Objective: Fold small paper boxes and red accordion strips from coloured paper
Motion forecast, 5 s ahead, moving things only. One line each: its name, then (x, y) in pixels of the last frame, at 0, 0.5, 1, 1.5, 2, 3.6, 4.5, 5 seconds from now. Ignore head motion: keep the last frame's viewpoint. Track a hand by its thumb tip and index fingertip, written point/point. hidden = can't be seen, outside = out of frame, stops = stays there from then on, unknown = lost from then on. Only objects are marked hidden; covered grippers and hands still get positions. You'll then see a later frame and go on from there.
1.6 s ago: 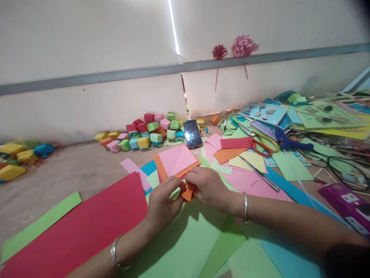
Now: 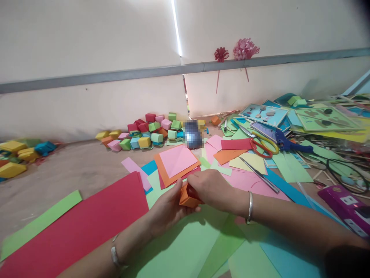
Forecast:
small orange paper box: (189, 196) (193, 198) (191, 192) (192, 194) (194, 195) (210, 145) (210, 149) (210, 149)
left hand: (185, 176)/(199, 187) (195, 193)/(204, 191) (190, 184)/(198, 186) (190, 186)/(199, 187) (192, 191)/(202, 188) (183, 184)/(195, 179) unknown
right hand: (194, 186)/(193, 188) (195, 192)/(196, 194) (190, 187)/(194, 187) (193, 187)/(194, 188) (192, 190)/(194, 190) (211, 150)/(211, 149) (171, 236)/(162, 217) (176, 253)/(163, 256)

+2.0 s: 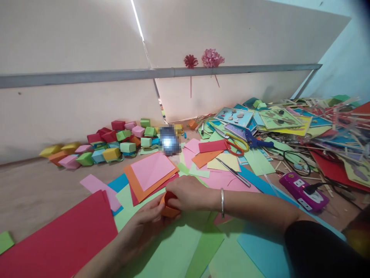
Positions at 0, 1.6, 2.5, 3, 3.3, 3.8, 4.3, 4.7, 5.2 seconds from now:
small orange paper box: (171, 205) (187, 149) (187, 154) stops
pink paper square: (153, 169) (153, 169) (153, 169) (153, 169) (153, 168) (155, 177) (150, 195) (153, 187) (158, 193)
left hand: (167, 201)/(177, 196) (156, 196)/(171, 188) unknown
right hand: (168, 200)/(171, 199) (188, 155)/(188, 154) (143, 259)/(133, 239) (149, 277)/outside (154, 237)/(161, 238) (167, 193)/(162, 194) (169, 188)/(166, 194) (168, 186)/(171, 185) (167, 183)/(179, 188)

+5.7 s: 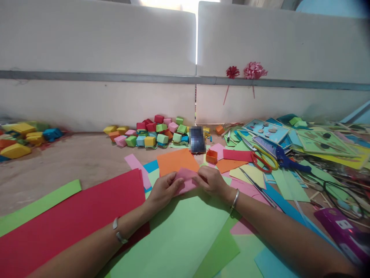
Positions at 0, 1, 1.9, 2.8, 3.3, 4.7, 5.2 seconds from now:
pink paper square: (186, 181) (192, 188) (197, 185) (207, 195) (206, 195) (214, 194) (214, 193)
left hand: (184, 179)/(178, 186) (186, 188)/(180, 198) (183, 186)/(185, 185) (190, 202)/(198, 197) (196, 214)/(198, 213) (209, 203)/(215, 208) (216, 205)/(223, 205)
right hand: (192, 176)/(201, 183) (192, 177)/(193, 184) (202, 170)/(204, 175) (201, 183)/(204, 185) stops

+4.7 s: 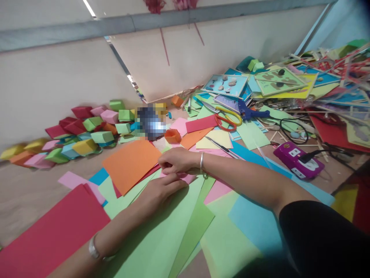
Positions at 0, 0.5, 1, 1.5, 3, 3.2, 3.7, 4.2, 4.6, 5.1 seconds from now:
pink paper square: (180, 176) (180, 176) (179, 176) (165, 184) (162, 190) (154, 177) (137, 164) (130, 158) (133, 157) (133, 158)
left hand: (178, 187)/(187, 187) (184, 186)/(194, 181) (180, 186)/(197, 178) (198, 203)/(190, 183) (140, 213)/(134, 219) (140, 191)/(128, 177) (116, 172)/(120, 176) (96, 170)/(111, 173) (104, 168)/(117, 174) (108, 169)/(114, 173)
right hand: (165, 170)/(169, 170) (166, 170)/(169, 169) (167, 170)/(169, 169) (165, 169)/(167, 171) (161, 170)/(163, 173) (157, 156)/(161, 160) (148, 158)/(161, 162) (149, 159)/(166, 164) (152, 157)/(165, 159) (150, 157)/(163, 162)

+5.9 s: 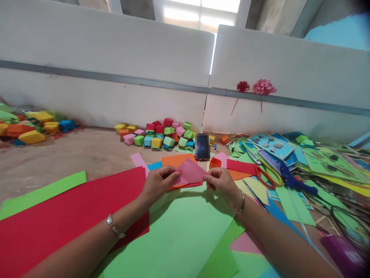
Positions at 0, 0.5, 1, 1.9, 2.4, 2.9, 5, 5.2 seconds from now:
pink paper square: (190, 173) (189, 174) (197, 186) (196, 201) (196, 200) (192, 204) (203, 200) (204, 200)
left hand: (181, 172)/(179, 176) (180, 172)/(179, 176) (187, 182)/(185, 186) (184, 205)/(182, 206) (184, 215)/(196, 213) (153, 229)/(158, 234) (194, 206)/(195, 197) (194, 199)/(194, 195)
right hand: (202, 177)/(207, 183) (202, 179)/(206, 184) (201, 175)/(198, 172) (200, 184)/(199, 190) (199, 186)/(199, 189) (200, 185)/(198, 190) outside (276, 170)/(264, 165)

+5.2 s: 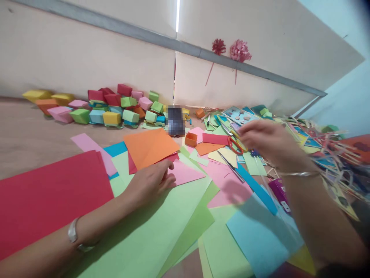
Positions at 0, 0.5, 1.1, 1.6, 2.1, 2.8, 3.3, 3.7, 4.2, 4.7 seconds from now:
pink paper square: (182, 174) (181, 172) (183, 167) (181, 171) (185, 166) (181, 174) (179, 175) (179, 178) stops
left hand: (171, 176)/(170, 172) (170, 164)/(167, 160) (172, 166)/(167, 166) (166, 163)/(167, 161) (176, 179)/(180, 167) (171, 167)/(172, 167) (171, 169)/(172, 168) (171, 173)/(171, 175) (174, 175)/(176, 179) (177, 177)/(178, 179)
right hand: (248, 137)/(239, 133) (194, 171)/(193, 171) (192, 166)/(189, 158) (197, 161)/(193, 159) (199, 162)/(193, 159) (193, 161)/(192, 165) (193, 161)/(188, 164) (192, 166)/(189, 171) stops

